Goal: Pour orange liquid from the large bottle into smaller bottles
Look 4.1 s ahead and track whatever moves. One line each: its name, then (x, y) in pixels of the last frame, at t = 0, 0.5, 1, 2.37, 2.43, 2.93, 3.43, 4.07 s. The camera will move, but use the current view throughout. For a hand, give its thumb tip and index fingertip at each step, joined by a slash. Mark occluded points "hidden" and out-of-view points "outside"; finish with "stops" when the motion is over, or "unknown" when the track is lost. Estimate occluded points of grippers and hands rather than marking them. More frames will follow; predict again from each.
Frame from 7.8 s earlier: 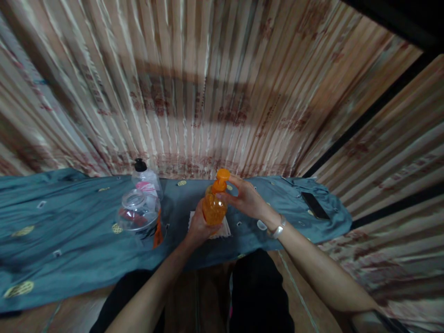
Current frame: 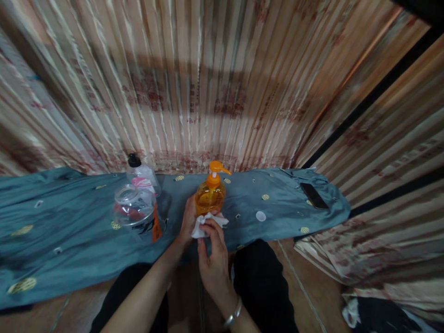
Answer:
white tissue: (208, 223) (220, 212) (214, 184) (231, 197) (230, 198) (229, 209) (227, 219) (223, 205)
right hand: (203, 240)/(198, 226) (229, 214)/(229, 208) (215, 200)/(215, 177) (232, 192)/(225, 192) (232, 193)/(225, 192) unknown

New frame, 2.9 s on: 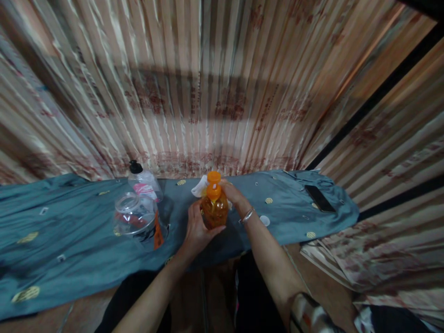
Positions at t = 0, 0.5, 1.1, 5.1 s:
orange liquid bottle: (214, 209) (218, 206) (210, 208) (186, 206)
orange pump cap: (214, 181) (223, 178) (214, 178) (177, 163)
white tissue: (230, 215) (229, 225) (225, 211) (214, 221)
left hand: (217, 218)/(207, 202) (218, 217)/(212, 200) (213, 217)/(207, 199) (190, 207)/(187, 201)

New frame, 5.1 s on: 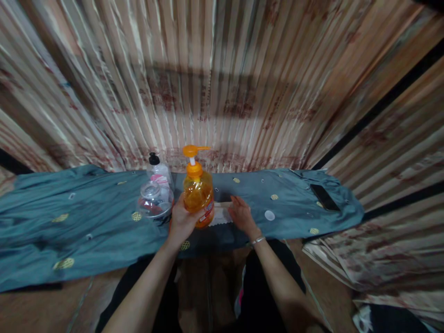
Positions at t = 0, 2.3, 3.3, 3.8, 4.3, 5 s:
orange liquid bottle: (198, 196) (225, 189) (253, 166) (251, 169) stops
orange pump cap: (191, 156) (233, 154) (262, 144) (263, 145) stops
white tissue: (221, 214) (232, 217) (232, 217) (232, 217) (232, 217) (229, 219)
left hand: (202, 197)/(199, 192) (229, 192)/(225, 186) unknown
right hand: (229, 209)/(228, 199) (219, 221)/(231, 189) (245, 181)/(255, 171) (240, 180)/(257, 171) (238, 184)/(259, 174) (217, 215)/(218, 210)

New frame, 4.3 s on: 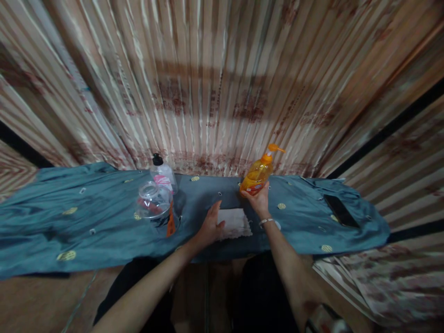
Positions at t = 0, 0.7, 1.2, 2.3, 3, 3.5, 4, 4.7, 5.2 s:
white tissue: (234, 223) (229, 226) (230, 226) (221, 227) stops
clear bottle with pink label: (163, 178) (163, 178) (163, 178) hidden (204, 196) (207, 200) (210, 209) stops
black bottle cap: (157, 160) (157, 160) (157, 160) hidden (215, 177) (216, 184) (221, 196) (217, 199) (216, 199)
left hand: (226, 217)/(224, 205) (186, 249)/(183, 234) (182, 248)/(180, 236) (190, 249)/(190, 241) (209, 225)/(197, 204) (209, 208)/(202, 195) (211, 213)/(205, 201) stops
right hand: (243, 189)/(266, 179) (219, 220)/(219, 214) (216, 218)/(213, 216) unknown

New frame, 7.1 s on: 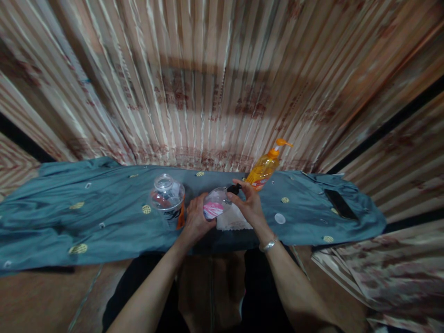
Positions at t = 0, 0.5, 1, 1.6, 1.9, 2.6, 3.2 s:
black bottle cap: (233, 190) (234, 190) (233, 190) (241, 184) (242, 188) (264, 210) (263, 214)
right hand: (226, 194)/(232, 184) (226, 194)/(232, 184) (225, 195)/(230, 184) (237, 189)/(236, 181) (238, 192)/(239, 193) (270, 217)/(265, 209) (210, 225)/(208, 211)

